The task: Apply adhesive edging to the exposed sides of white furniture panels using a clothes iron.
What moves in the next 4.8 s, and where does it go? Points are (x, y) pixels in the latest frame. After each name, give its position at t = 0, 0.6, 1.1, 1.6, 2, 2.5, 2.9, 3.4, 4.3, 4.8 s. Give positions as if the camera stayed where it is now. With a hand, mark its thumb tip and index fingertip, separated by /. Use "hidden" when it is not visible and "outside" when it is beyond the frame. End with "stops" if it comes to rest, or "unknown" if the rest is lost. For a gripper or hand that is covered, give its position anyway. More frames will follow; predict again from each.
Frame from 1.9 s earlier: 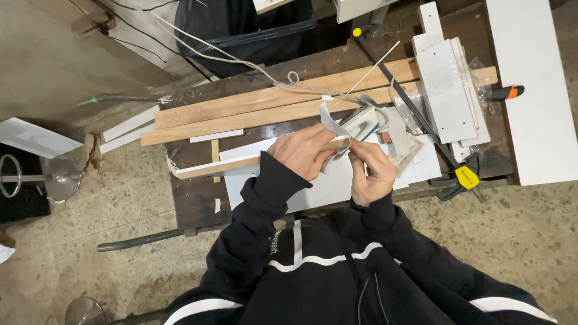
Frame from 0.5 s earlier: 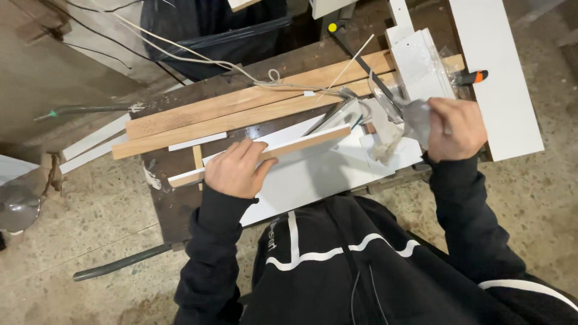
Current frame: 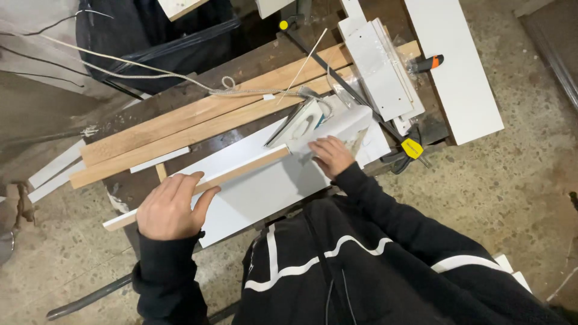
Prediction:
white furniture panel: (204, 185) (228, 188) (236, 182) (222, 183) (210, 218) (219, 199) (219, 198) (218, 201) (210, 202) (211, 202)
folded white paper sheet: (341, 134) (332, 150) stops
white adhesive edging strip: hidden hidden hidden (318, 24) (212, 182) (207, 183) (209, 183) (211, 188) (202, 188) (203, 189)
left hand: (216, 187)/(199, 174) (233, 200)/(211, 167) (238, 199)/(213, 166) (206, 216)/(182, 198) (184, 191)/(171, 176) (129, 217)/(125, 213) (136, 214)/(126, 205) (158, 219)/(157, 211) (148, 220)/(145, 209) (144, 223)/(142, 212)
right hand: (315, 159)/(311, 143) (356, 102)/(359, 101) (348, 100)/(344, 95) (355, 58)/(355, 49) (291, 168)/(269, 155) (317, 140)/(313, 130) (304, 147)/(311, 134) (297, 152)/(303, 146) (298, 157)/(290, 152) (307, 156)/(297, 151)

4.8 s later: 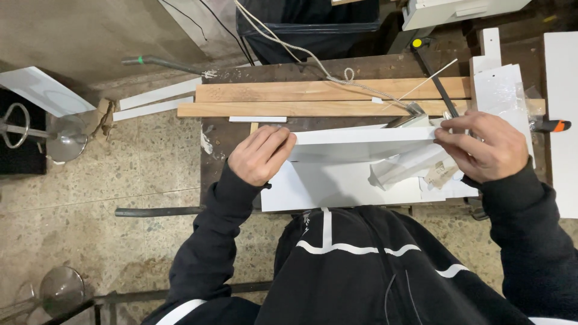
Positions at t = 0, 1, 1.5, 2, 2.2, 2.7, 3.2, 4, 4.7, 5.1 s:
white furniture panel: (343, 151) (344, 150) (345, 152) (347, 155) (349, 156) (350, 156) (357, 155) (372, 156) (374, 154) (376, 153)
white adhesive edging strip: (341, 136) (343, 137) (344, 138) (346, 142) (347, 142) (348, 141) (354, 139) (369, 140) stops
left hand: (282, 146)/(290, 133) (282, 147)/(289, 135) (281, 148)/(289, 136) (283, 150)/(289, 139) (281, 151)/(288, 138) (304, 157)/(295, 143) (336, 141)/(306, 136) (358, 152)/(361, 144) (370, 147)/(363, 147) (369, 142)/(367, 131)
right hand: (444, 141)/(440, 132) (440, 139)/(441, 135) (442, 142)/(442, 138) (444, 146)/(443, 141) (447, 147)/(446, 141) (448, 146)/(445, 141) (449, 144)/(450, 140) stops

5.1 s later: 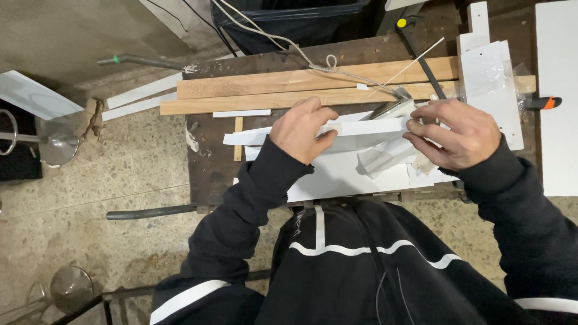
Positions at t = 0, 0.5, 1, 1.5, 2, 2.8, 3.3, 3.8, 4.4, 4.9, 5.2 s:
white furniture panel: (341, 143) (340, 144) (338, 141) (337, 144) (337, 143) (333, 146) (335, 149) (335, 148) (322, 150) stops
folded white paper sheet: (387, 156) (387, 156) (387, 156) (388, 162) (368, 170) (344, 176) (377, 188) (483, 170) (417, 117) (418, 119) (422, 119)
white adhesive edging strip: (338, 129) (335, 132) (333, 131) (332, 134) (332, 134) (330, 136) (330, 137) (331, 131) (320, 127) (325, 122) (320, 125)
left hand: (334, 133)/(330, 121) (333, 135)/(325, 128) (327, 136)/(320, 127) (328, 138)/(321, 129) (326, 138)/(319, 130) (326, 141)/(319, 131) (327, 140)/(320, 132) (329, 136)/(321, 126) (327, 134)/(326, 112) (330, 129)/(331, 116) (329, 130)/(331, 117)
right hand: (408, 134)/(414, 128) (406, 135)/(413, 128) (470, 84)/(473, 78) (433, 135)/(458, 124) (412, 159)/(432, 151) (395, 173)/(401, 167) (413, 190)/(414, 190) outside (484, 110)/(523, 88) (424, 129)/(464, 94) (381, 137)/(377, 110)

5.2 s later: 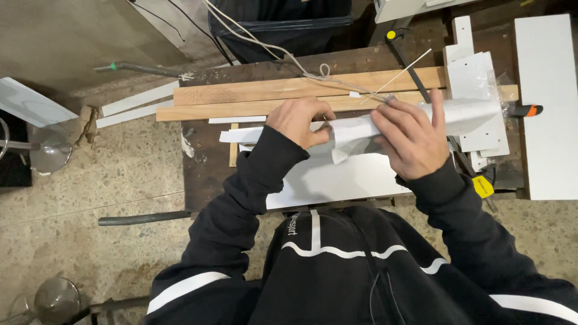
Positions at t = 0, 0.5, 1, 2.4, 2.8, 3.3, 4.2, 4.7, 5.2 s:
white furniture panel: (323, 147) (329, 146) (329, 147) (329, 143) (334, 142) (336, 140) (345, 143) (346, 141) (355, 143)
folded white paper sheet: (415, 119) (414, 112) (418, 114) (419, 111) (420, 112) (422, 111) (436, 110) (428, 111) (442, 122)
white adhesive edging strip: (319, 126) (319, 129) (319, 128) (320, 127) (322, 127) (325, 126) (326, 130) (321, 134) (333, 132)
left hand: (328, 131)/(329, 118) (327, 133)/(332, 101) (328, 131)/(333, 102) (330, 131)/(330, 106) (330, 131)/(330, 103) (340, 128)/(332, 107) (346, 132)/(336, 115) (341, 135)/(332, 126) (349, 134)/(339, 130)
right hand: (377, 138)/(374, 112) (360, 136)/(358, 108) (356, 136)/(355, 108) (353, 127)/(363, 102) (353, 128)/(362, 101) (353, 125)/(363, 101) (402, 127)/(408, 119) (405, 106)/(408, 94) unknown

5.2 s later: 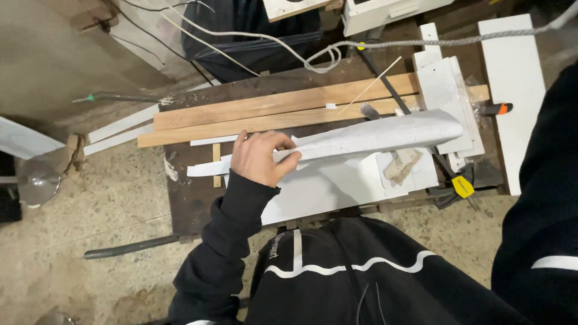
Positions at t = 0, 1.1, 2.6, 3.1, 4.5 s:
white furniture panel: (305, 162) (287, 154) (270, 162) (273, 163) (282, 159)
folded white paper sheet: (379, 135) (357, 126) (351, 122) (352, 120) (318, 134)
white adhesive edging strip: (283, 155) (205, 164) (200, 164) stops
white and blue clothes iron: hidden (420, 181) (306, 132) (307, 130) (371, 122)
left hand: (298, 156)/(289, 153) (285, 146)/(273, 141) (281, 151)/(268, 143) (281, 151)/(269, 143) (280, 151)/(266, 147)

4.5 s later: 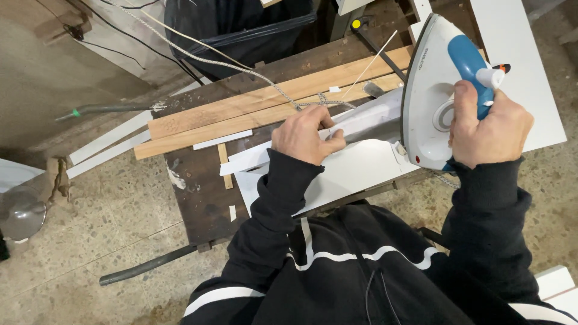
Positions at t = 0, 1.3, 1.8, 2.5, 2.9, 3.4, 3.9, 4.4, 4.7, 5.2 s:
folded white paper sheet: (384, 110) (427, 89) (421, 90) (376, 112) (367, 113) (370, 110) (374, 112) (434, 87) (377, 113) (430, 88)
white and blue clothes iron: (443, 92) (384, 108) (374, 110) (433, 94) (420, 96) (426, 98) (428, 93) (387, 102) (436, 95) (381, 104)
right hand: (465, 86)/(464, 105) (388, 115)/(399, 124) (375, 119)/(389, 121) (453, 91)/(459, 110) (431, 99)/(434, 117) (437, 98)/(441, 114) (433, 91)/(441, 105) (393, 109)/(404, 118) (455, 90)/(458, 110) (388, 111)/(400, 117)

